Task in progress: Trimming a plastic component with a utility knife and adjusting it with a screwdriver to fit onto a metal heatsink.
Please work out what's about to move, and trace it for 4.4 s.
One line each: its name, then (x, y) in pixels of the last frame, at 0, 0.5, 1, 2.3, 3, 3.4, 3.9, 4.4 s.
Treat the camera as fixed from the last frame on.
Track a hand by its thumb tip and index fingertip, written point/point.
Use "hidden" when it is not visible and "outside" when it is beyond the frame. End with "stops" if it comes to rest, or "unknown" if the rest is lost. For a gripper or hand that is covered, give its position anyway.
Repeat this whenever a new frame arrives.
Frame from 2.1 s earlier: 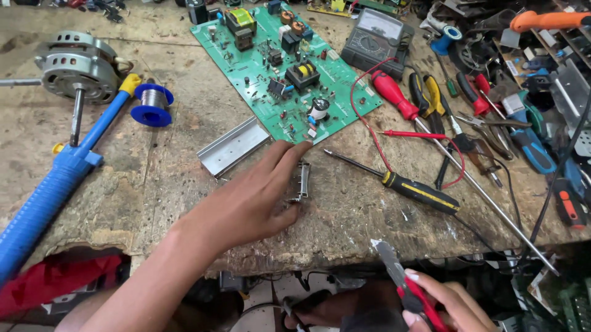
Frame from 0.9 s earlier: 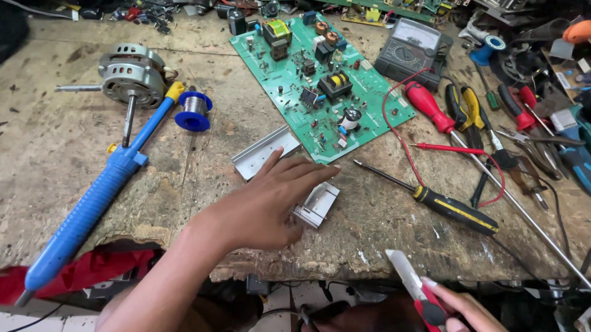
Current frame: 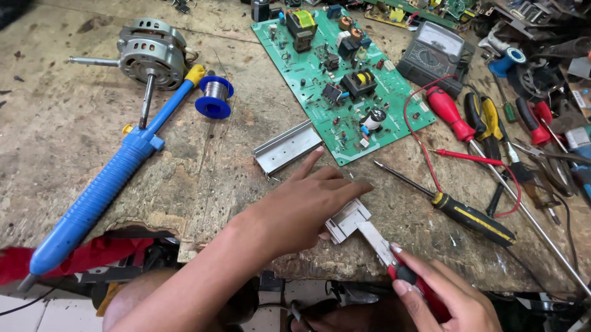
red utility knife: (404, 276) (388, 268) (388, 264) (416, 274) (388, 265) (394, 263) (390, 268) (407, 268)
right hand: (398, 285)/(395, 249) (384, 278)/(379, 242) (385, 275)/(379, 239) (400, 290)/(402, 251) (392, 280)/(380, 257) (415, 286)/(385, 258) (416, 292)/(383, 257) (401, 278)/(399, 237)

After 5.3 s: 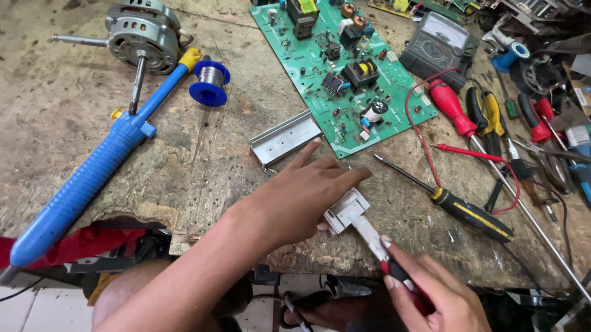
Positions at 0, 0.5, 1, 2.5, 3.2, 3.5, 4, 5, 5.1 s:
red utility knife: (394, 270) (397, 267) (394, 284) (378, 261) (392, 255) (392, 253) (386, 258) (400, 262) (429, 260)
left hand: (316, 234)/(367, 173) (320, 234)/(368, 174) (316, 233)/(364, 176) (314, 242)/(353, 192) (318, 242)/(353, 190) (317, 241)/(352, 191) (318, 241)/(352, 192) (325, 244)/(357, 182) (329, 249)/(358, 174)
right hand: (392, 278)/(389, 240) (391, 281)/(387, 238) (398, 315)/(396, 269) (393, 285)/(373, 248) (405, 278)/(384, 246) (403, 281)/(382, 246) (399, 283)/(373, 247) (413, 280)/(397, 247) (435, 285)/(427, 246)

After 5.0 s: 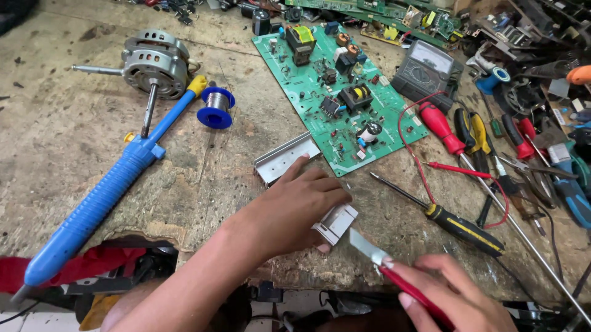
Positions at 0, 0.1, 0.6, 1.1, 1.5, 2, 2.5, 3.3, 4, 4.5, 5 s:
small finned metal heatsink: (335, 222) (336, 221) (337, 199) (341, 216) (346, 227) (345, 228) (345, 228) (346, 229) (345, 229) (346, 228) (356, 218)
red utility knife: (396, 275) (424, 273) (445, 290) (425, 298) (391, 296) (386, 295) (390, 289) (397, 293) (395, 289) (396, 286) (423, 292)
left hand: (325, 257)/(354, 198) (329, 262)/(355, 191) (326, 232)/(355, 175) (323, 245)/(360, 184) (339, 256)/(363, 207) (334, 253)/(350, 215) (337, 253)/(350, 216) (336, 252)/(349, 216) (336, 252)/(352, 214) (335, 251)/(352, 215) (361, 243)/(359, 205)
right hand: (409, 292)/(393, 260) (430, 297)/(421, 259) (458, 306)/(452, 269) (426, 314)/(425, 276) (392, 309)/(390, 273) (393, 299)/(389, 268) (390, 294)/(383, 263) (398, 296)/(391, 265) (396, 295)/(391, 265) (398, 298)/(392, 268) (425, 305)/(423, 267)

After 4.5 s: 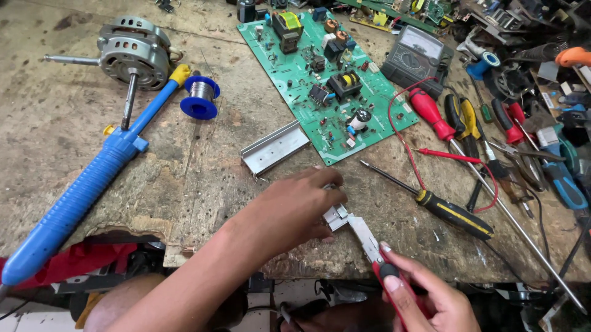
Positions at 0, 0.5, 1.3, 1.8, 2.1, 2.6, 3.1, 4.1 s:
small finned metal heatsink: (336, 216) (345, 205) (357, 206) (357, 206) (357, 203) (359, 202) (354, 195) (369, 205)
red utility knife: (387, 272) (414, 276) (408, 260) (399, 265) (399, 261) (401, 253) (424, 270) (430, 281)
left hand: (326, 240)/(341, 203) (350, 230)/(348, 193) (354, 217)/(355, 199) (353, 217)/(357, 195) (351, 214)/(357, 193) (358, 215)/(361, 188) (355, 204)/(359, 176) (374, 250)/(397, 167)
right hand: (389, 284)/(383, 254) (416, 289)/(414, 252) (409, 273)/(404, 240) (404, 270)/(397, 238) (404, 274)/(395, 243) (404, 266)/(396, 235) (425, 281)/(423, 246) (430, 295)/(432, 254)

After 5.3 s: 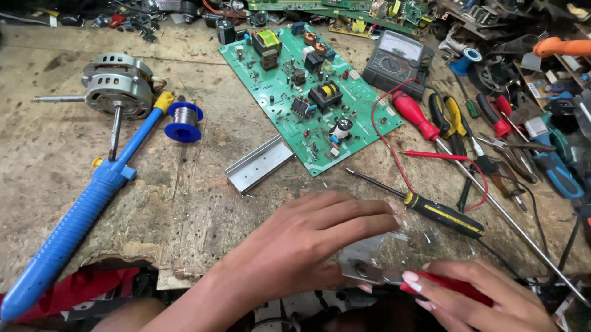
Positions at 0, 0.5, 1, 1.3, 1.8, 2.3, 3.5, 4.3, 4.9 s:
small finned metal heatsink: (365, 251) (359, 237) (361, 246) (355, 243) (357, 240) (356, 243) (323, 244) (323, 251) (329, 228)
red utility knife: (420, 283) (422, 279) (409, 276) (413, 274) (419, 273) (419, 278) (426, 285) (395, 263) (414, 287)
left hand: (368, 272)/(397, 222) (371, 275)/(383, 206) (373, 280)/(388, 216) (362, 269)/(384, 210) (346, 266)/(384, 207) (332, 265)/(387, 213) (333, 285)/(335, 195) (340, 284)/(318, 227) (335, 249)/(331, 212)
right hand: (431, 298)/(408, 278) (429, 290)/(409, 269) (418, 287)/(398, 266) (419, 288)/(406, 262) (423, 286)/(407, 265) (423, 293)/(407, 270) (427, 294)/(424, 264) (397, 281)/(391, 250) (418, 300)/(414, 268)

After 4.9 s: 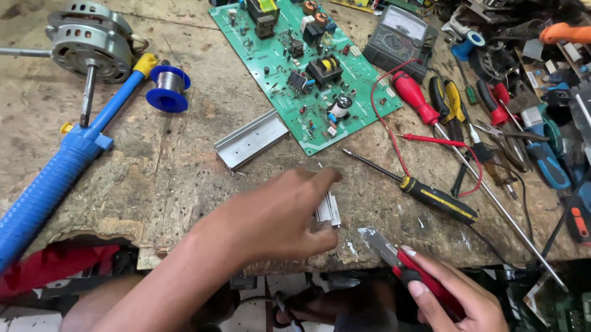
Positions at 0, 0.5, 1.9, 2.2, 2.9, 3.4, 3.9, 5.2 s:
red utility knife: (408, 272) (414, 273) (362, 261) (359, 271) (363, 267) (360, 276) (367, 267) (354, 263)
left hand: (333, 232)/(329, 194) (314, 205)/(336, 196) (307, 222)/(314, 207) stops
right hand: (413, 284)/(409, 253) (419, 287)/(415, 254) (359, 274)/(354, 242) (359, 281)/(354, 246) (361, 279)/(356, 246) (362, 284)/(357, 247) (362, 284)/(357, 247) (352, 278)/(345, 241)

